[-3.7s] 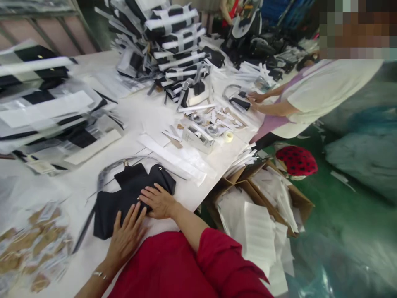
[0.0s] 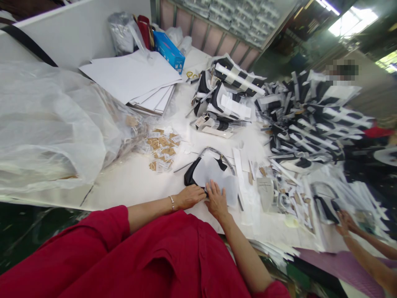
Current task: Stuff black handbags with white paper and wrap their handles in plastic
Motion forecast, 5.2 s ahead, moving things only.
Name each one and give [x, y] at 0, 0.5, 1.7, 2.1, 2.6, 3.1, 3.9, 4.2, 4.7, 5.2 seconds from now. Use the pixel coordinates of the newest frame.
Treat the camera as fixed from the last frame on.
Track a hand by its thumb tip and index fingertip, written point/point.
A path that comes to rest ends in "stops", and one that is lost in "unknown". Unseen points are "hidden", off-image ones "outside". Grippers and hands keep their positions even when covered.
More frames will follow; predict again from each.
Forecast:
black handbag: [205, 176] [211, 175] [210, 184] stops
translucent white protective sheet: [215, 178] [215, 178] [209, 186] [209, 182] [212, 183] [213, 183] [211, 187] stops
left hand: [202, 197]/[206, 195] [203, 184]/[201, 186] [204, 196]/[206, 195] [207, 191]/[206, 193] [210, 197]/[210, 193] [210, 195]/[212, 189] [209, 196]/[209, 190] [212, 181]/[213, 180] [213, 182]/[214, 174] [216, 181]/[214, 177]
right hand: [208, 200]/[206, 184] [210, 197]/[209, 181] [203, 206]/[207, 190] [206, 199]/[208, 189] [211, 194]/[210, 195] [211, 192]/[210, 194] [213, 182]/[211, 176] [214, 182]/[214, 174] [217, 178]/[216, 175] [220, 174]/[219, 176]

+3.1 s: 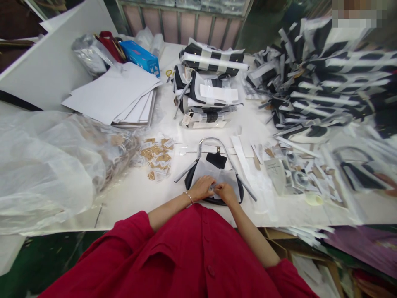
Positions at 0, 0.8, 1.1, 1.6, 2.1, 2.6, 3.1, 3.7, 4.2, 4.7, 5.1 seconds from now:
translucent white protective sheet: [215, 180] [213, 184] [213, 184] [214, 185] [215, 186] [217, 185] [215, 187] [214, 185] [213, 183] [213, 184] [212, 188]
left hand: [213, 193]/[214, 186] [212, 194]/[212, 188] [213, 178]/[214, 176] [214, 178]/[215, 170] [217, 177]/[214, 173] [217, 175]/[214, 175] [214, 173]/[214, 173] [210, 170]/[207, 170] stops
right hand: [215, 189]/[215, 191] [214, 178]/[211, 173] [215, 178]/[214, 170] [218, 173]/[216, 170] [220, 168]/[221, 170] [218, 157]/[222, 154] [216, 170]/[219, 175] [222, 171]/[224, 173] [221, 167]/[228, 160] [222, 171]/[223, 167] [220, 175]/[218, 171]

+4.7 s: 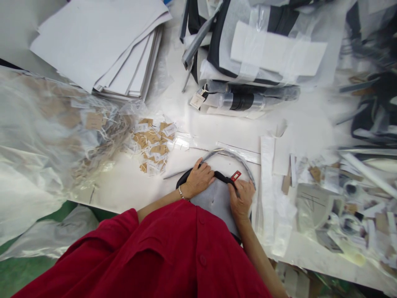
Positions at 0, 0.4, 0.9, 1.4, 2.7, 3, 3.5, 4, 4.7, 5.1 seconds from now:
black handbag: [213, 199] [213, 199] [214, 205] [212, 203] [212, 204] [212, 205] [212, 207] [212, 205] stops
translucent white protective sheet: [213, 199] [211, 203] [214, 214] [213, 213] [211, 207] [211, 209] [210, 211] [210, 210] [212, 205] [211, 205]
left hand: [215, 178]/[211, 175] [214, 179]/[210, 176] [215, 201]/[214, 195] [212, 214]/[215, 197] [205, 233]/[216, 215] [202, 219]/[211, 215] [198, 216]/[200, 214] [196, 219]/[205, 219] [201, 215]/[202, 213] [200, 216]/[200, 214]
right hand: [231, 186]/[233, 181] [225, 194]/[224, 189] [228, 197]/[227, 194] [221, 204]/[215, 199] [216, 213]/[215, 210] [213, 216]/[211, 212] [208, 216]/[206, 213] stops

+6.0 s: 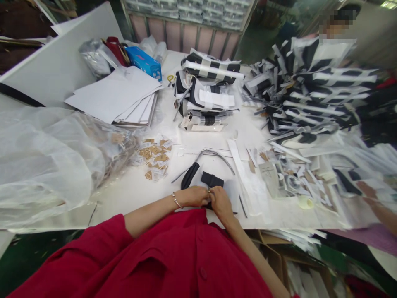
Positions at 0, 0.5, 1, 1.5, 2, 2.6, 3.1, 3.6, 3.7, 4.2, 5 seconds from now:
black handbag: [209, 185] [210, 188] [210, 187] [212, 191] [209, 193] [211, 180] [208, 180] [208, 177] [209, 177] [208, 176] [205, 177]
translucent white protective sheet: [209, 188] [210, 190] [211, 190] [214, 194] [210, 195] [212, 180] [209, 181] [208, 177] [209, 178] [208, 177] [205, 177]
left hand: [206, 202]/[207, 200] [200, 172]/[201, 167] [200, 167]/[197, 164] [197, 164]/[196, 167] [194, 166]/[196, 163] [207, 173]/[208, 164] [199, 192]/[207, 183] [199, 184]/[207, 181] [197, 184]/[209, 182] [199, 189]/[211, 188] [202, 192]/[210, 186]
right hand: [212, 195]/[211, 193] [235, 186]/[240, 184] [232, 180]/[232, 180] [232, 179]/[231, 182] [231, 185]/[229, 184] [228, 181]/[229, 171] [217, 201]/[217, 185] [213, 189]/[209, 181] [213, 189]/[210, 180] [212, 192]/[210, 183] [237, 203]/[232, 201]

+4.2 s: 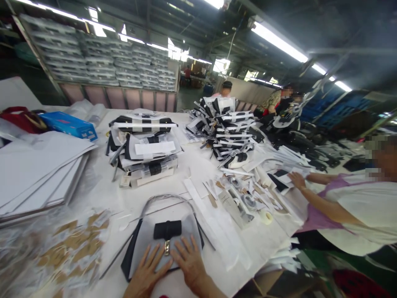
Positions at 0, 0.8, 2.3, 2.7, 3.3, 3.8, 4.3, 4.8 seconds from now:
long folded white paper strip: hidden hidden hidden hidden outside [182, 279] [178, 279] [171, 273]
right hand: [174, 269]/[168, 255] [204, 271]/[198, 271] unknown

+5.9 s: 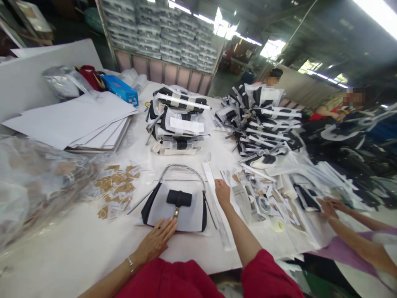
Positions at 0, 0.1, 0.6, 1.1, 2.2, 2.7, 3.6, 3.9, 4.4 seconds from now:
white rectangular foam pad: [226, 178] [226, 178] [217, 177] [197, 178] [178, 216] [178, 215] [180, 213] stops
left hand: [166, 242]/[178, 227] [166, 246]/[177, 228] [166, 238]/[177, 226] [170, 246]/[179, 227] [172, 235]/[180, 218] [169, 234]/[179, 223] [175, 224]/[184, 216] [174, 224]/[184, 217] [175, 227]/[184, 218]
right hand: [216, 182]/[213, 181] [218, 174]/[216, 174] [217, 171]/[220, 168] [201, 185]/[197, 176] [176, 229]/[171, 217] [183, 235]/[182, 220] [185, 226]/[185, 231] [180, 227]/[183, 227] [181, 227]/[185, 228]

